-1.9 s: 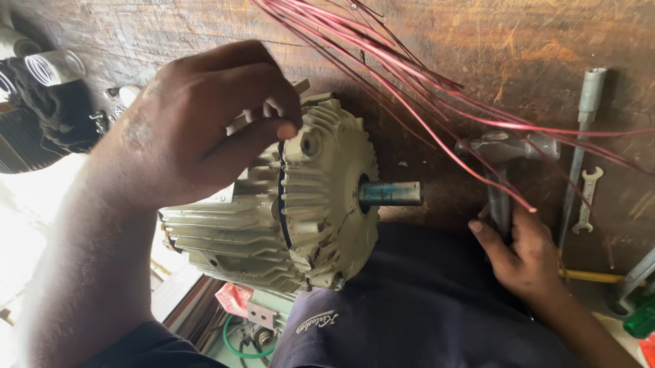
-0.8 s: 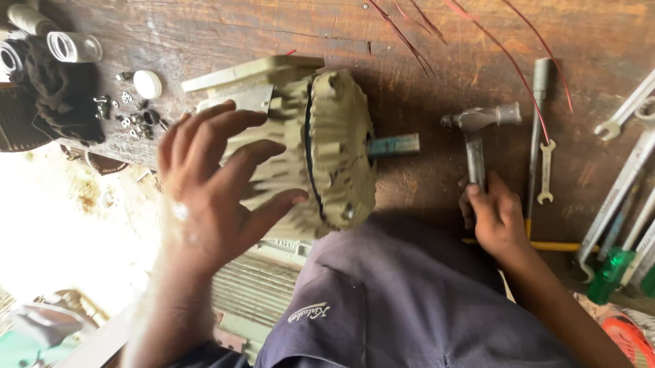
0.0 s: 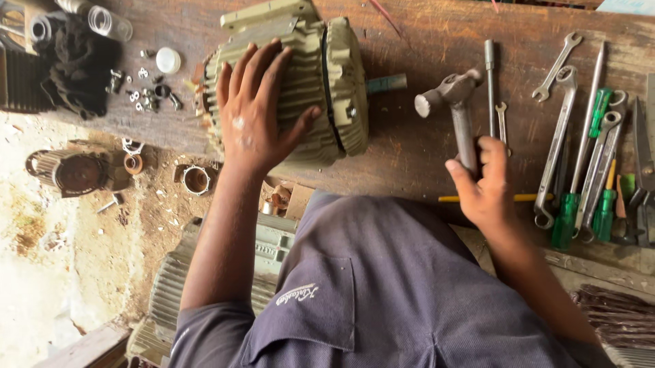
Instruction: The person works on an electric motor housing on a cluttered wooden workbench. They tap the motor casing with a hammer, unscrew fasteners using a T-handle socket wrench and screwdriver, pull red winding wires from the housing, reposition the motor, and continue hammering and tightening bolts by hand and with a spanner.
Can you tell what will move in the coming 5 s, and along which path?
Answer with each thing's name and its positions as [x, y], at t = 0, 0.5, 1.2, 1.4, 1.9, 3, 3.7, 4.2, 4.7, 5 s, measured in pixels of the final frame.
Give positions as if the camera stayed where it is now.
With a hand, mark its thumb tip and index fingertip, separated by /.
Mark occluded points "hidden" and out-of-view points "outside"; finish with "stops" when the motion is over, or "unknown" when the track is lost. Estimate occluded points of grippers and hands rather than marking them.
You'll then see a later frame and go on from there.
pale green finned electric motor: [285, 87] [272, 101] [269, 104] [268, 102] [267, 102] [263, 104] [265, 100] stops
steel ball-peen hammer: [463, 128] [463, 132] [419, 136] [404, 150] stops
left hand: [319, 109]/[284, 47] [342, 133]/[298, 58] [334, 127]/[287, 61] [335, 127]/[289, 59] [335, 128]/[288, 65] [331, 137]/[292, 68] [331, 135]/[293, 62] stops
right hand: [451, 162]/[472, 146] [463, 156]/[461, 149] [418, 155]/[427, 150] [379, 128]/[383, 118] [354, 103]/[363, 110] [356, 104]/[363, 107] [355, 102]/[362, 107] [352, 105]/[359, 103] stops

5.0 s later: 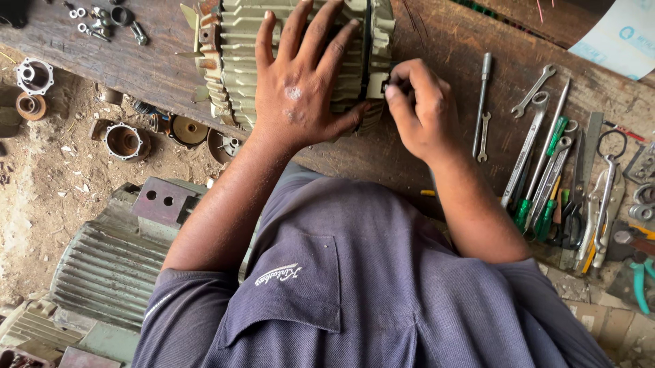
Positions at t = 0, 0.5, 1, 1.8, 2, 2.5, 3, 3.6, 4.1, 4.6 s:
pale green finned electric motor: [295, 53] [294, 53] [297, 53] [295, 51] [299, 52] [311, 43] [283, 31] [283, 31] [283, 31] [292, 33]
steel hex bolt: [138, 33] [138, 33] [138, 33] [138, 33] [138, 33] [138, 33] [138, 33] outside [262, 38] [382, 10]
left hand: [363, 106]/[349, 19] [361, 107]/[349, 18] [362, 106]/[351, 17] [361, 109]/[350, 20] [366, 107]/[354, 21] [261, 89]/[227, 36] [131, 50]/[109, 29] [79, 21]/[74, 16] [259, 67]/[254, 52] [323, 36]/outside
right hand: [391, 87]/[396, 83] [390, 80]/[396, 83] [391, 84]/[397, 83] [540, 293]/[528, 272] outside [362, 111]/[364, 81] [294, 69]/[301, 55] [212, 69]/[203, 19] [282, 70]/[269, 30] [391, 22]/[395, 6]

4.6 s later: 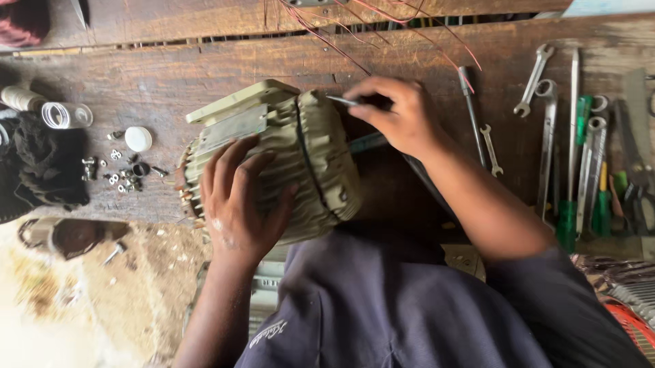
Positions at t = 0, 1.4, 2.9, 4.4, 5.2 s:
pale green finned electric motor: [271, 164] [267, 159] [272, 168] [222, 150] [234, 142]
steel hex bolt: [343, 101] [340, 102] [334, 84] hidden hidden
left hand: [290, 182]/[265, 151] [303, 177]/[272, 148] [276, 202]/[243, 183] [208, 199]/[167, 189] [258, 247]/[268, 235]
right hand: [355, 111]/[352, 97] [338, 91]/[342, 87] [343, 96]/[340, 80] [373, 206]/[378, 188] [392, 185]/[403, 172]

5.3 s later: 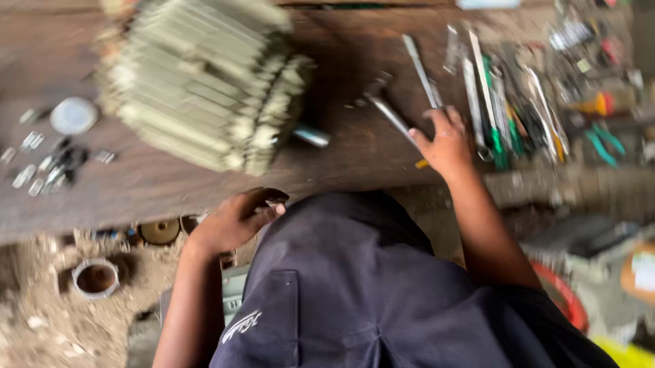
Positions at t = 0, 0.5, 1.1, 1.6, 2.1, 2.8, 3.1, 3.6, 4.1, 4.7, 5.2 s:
T-handle socket wrench with yellow handle: [430, 92] [429, 97] [415, 105] [384, 113] [380, 110] [379, 107] [380, 104] [375, 107] [382, 110] [383, 119] [402, 121]
steel hex bolt: hidden hidden hidden [318, 62] [315, 61] [314, 60] [320, 59] [310, 60] [320, 64] [321, 84] [341, 92]
long offset ring spanner: [474, 104] [474, 104] [483, 81] [466, 89] stops
left hand: [281, 209]/[283, 198] [396, 169]/[391, 155] [409, 92]/[407, 81] [361, 90]/[371, 90] [360, 90]/[371, 86] [361, 87]/[372, 84] [357, 83]/[368, 90] [367, 91]/[380, 98] [360, 92]/[375, 101] [376, 101]/[391, 115] [386, 101]/[405, 114]
right hand: [411, 131]/[426, 114] [442, 136]/[447, 126] [469, 141]/[470, 127] [435, 145]/[435, 131] [430, 145]/[430, 134] [427, 144]/[433, 133] [455, 144]/[443, 119] [449, 135]/[425, 147] [462, 141]/[479, 118] [461, 161]/[479, 130] [463, 159]/[480, 137]

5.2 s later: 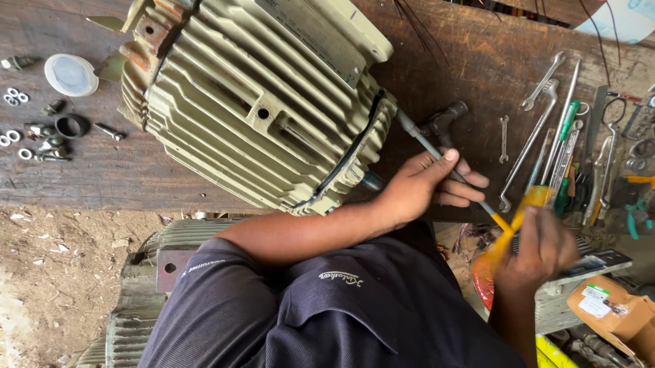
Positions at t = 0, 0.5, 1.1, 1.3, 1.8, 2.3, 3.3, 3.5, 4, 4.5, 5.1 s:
T-handle socket wrench with yellow handle: [455, 174] [456, 165] [456, 165] [457, 171] [456, 168] [465, 162] [458, 166] [459, 171] [458, 169] [416, 244] [399, 253]
steel hex bolt: [397, 111] [397, 100] [397, 97] [393, 94] [398, 93] [404, 93] [405, 94] [405, 93] [404, 93] hidden hidden
left hand: [448, 152]/[462, 171] [443, 138]/[461, 156] [441, 125]/[458, 144] [437, 127]/[456, 147] [437, 124]/[458, 143] [443, 116]/[466, 135] [436, 117]/[459, 134] [433, 121]/[456, 140] [438, 121]/[458, 140] [393, 203]/[414, 222] [383, 206]/[404, 218]
right hand: [502, 230]/[529, 215] [520, 225]/[535, 196] [509, 236]/[554, 233] [495, 221]/[508, 208] [535, 224]/[518, 194] [505, 233]/[558, 231] [531, 228]/[534, 215] [511, 225]/[562, 224] [494, 227]/[523, 209] [466, 283]/[475, 276] [440, 294]/[445, 290]

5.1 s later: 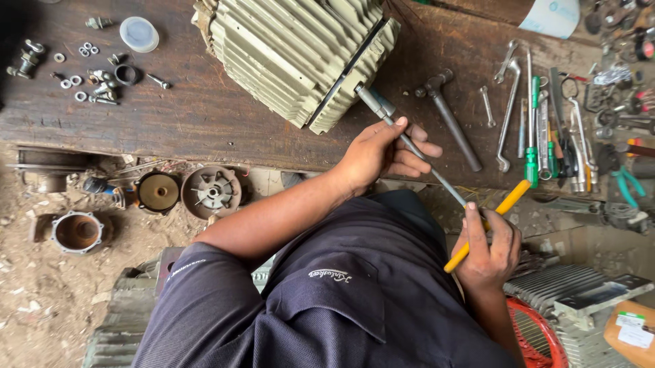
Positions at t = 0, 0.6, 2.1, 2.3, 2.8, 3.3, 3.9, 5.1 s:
T-handle socket wrench with yellow handle: [422, 159] [420, 153] [435, 151] [427, 149] [473, 159] [483, 91] [509, 65] [509, 65]
left hand: [400, 118]/[420, 136] [397, 107]/[419, 127] [397, 96]/[427, 120] [397, 96]/[427, 119] [431, 131]/[439, 134] [395, 155]/[389, 156] [305, 145]/[281, 144] [236, 83]/[231, 81]
right hand: [467, 218]/[472, 203] [488, 218]/[545, 200] [511, 210]/[495, 187] [502, 213]/[474, 192] [529, 215]/[537, 210] [497, 147]/[495, 137] [476, 112]/[469, 95] [462, 130]/[462, 119]

